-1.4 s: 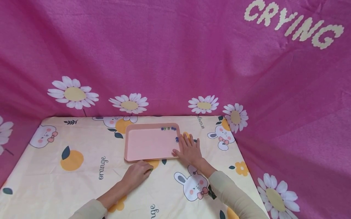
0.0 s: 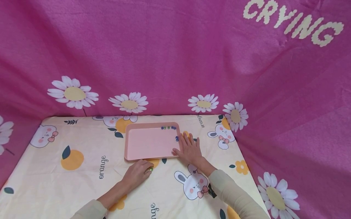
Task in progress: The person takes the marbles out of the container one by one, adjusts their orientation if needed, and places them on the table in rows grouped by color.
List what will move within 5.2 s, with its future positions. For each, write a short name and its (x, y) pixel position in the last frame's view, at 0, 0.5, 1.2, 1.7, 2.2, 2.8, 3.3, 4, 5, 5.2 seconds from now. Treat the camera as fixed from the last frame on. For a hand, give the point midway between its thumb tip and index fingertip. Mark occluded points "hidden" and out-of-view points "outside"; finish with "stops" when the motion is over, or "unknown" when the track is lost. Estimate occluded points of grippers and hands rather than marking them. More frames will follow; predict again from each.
green glass marble: (165, 128) (165, 128) (165, 128) (165, 128) (165, 128) (165, 128) (167, 128) hidden (171, 153) (169, 159)
left hand: (156, 165) (157, 164) (167, 141) (170, 131) (170, 127) (170, 128) (170, 127) (171, 127) (175, 151) (173, 157)

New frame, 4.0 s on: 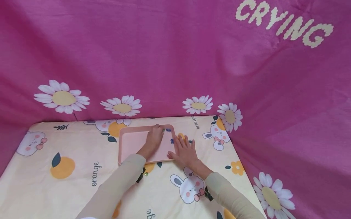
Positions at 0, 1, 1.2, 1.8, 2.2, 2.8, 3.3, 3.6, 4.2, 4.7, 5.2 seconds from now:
green glass marble: hidden (166, 156) (164, 163) (157, 168) (156, 170) stops
left hand: (166, 129) (171, 154) (168, 160) (162, 165) (161, 167) (161, 168) (161, 168) (161, 168) (164, 145) (164, 132) (167, 129)

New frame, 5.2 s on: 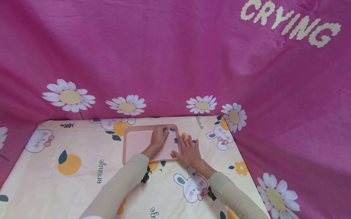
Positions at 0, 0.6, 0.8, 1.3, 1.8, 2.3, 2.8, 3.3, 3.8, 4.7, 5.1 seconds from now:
green glass marble: (167, 130) (168, 129) (168, 129) (168, 129) (168, 130) (168, 131) (168, 132) (169, 139) (172, 158) (172, 168) (172, 168)
left hand: (171, 128) (171, 128) (171, 128) (171, 129) (171, 129) (171, 129) (172, 131) (175, 138) (175, 156) (176, 166) (175, 166)

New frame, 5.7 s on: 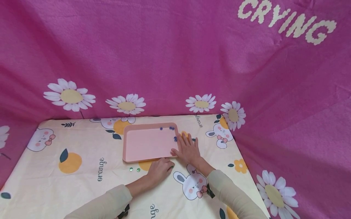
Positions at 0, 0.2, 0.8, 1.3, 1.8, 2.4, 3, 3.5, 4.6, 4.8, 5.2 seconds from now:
light blue glass marble: (175, 141) (175, 141) (175, 141) (175, 141) (175, 141) (175, 141) (175, 141) (175, 140) (172, 151) (175, 159) (176, 174)
left hand: (175, 164) (175, 163) (173, 145) (173, 142) (179, 141) (178, 140) (178, 139) (179, 139) (177, 149) (178, 159) (179, 171)

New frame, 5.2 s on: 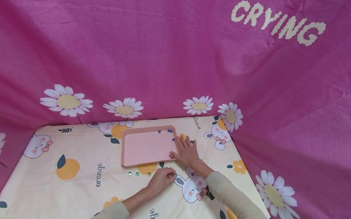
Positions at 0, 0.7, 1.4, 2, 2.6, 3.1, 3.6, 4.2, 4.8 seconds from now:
blue glass marble: (173, 139) (173, 139) (173, 139) (173, 139) (173, 139) (173, 139) (173, 139) (170, 140) (169, 150)
left hand: (178, 173) (178, 178) (179, 178) (175, 149) (172, 140) (175, 138) (177, 138) (173, 139) (173, 148)

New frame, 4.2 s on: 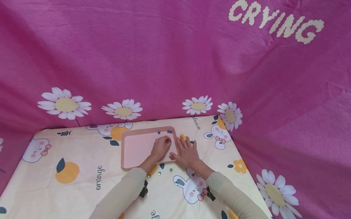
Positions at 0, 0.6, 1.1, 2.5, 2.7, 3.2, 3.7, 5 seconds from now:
blue glass marble: (169, 141) (169, 151) (169, 167) (162, 177) (163, 177) (163, 178) stops
left hand: (173, 140) (173, 149) (173, 165) (167, 174) (167, 174) (167, 176) (167, 176) (163, 133)

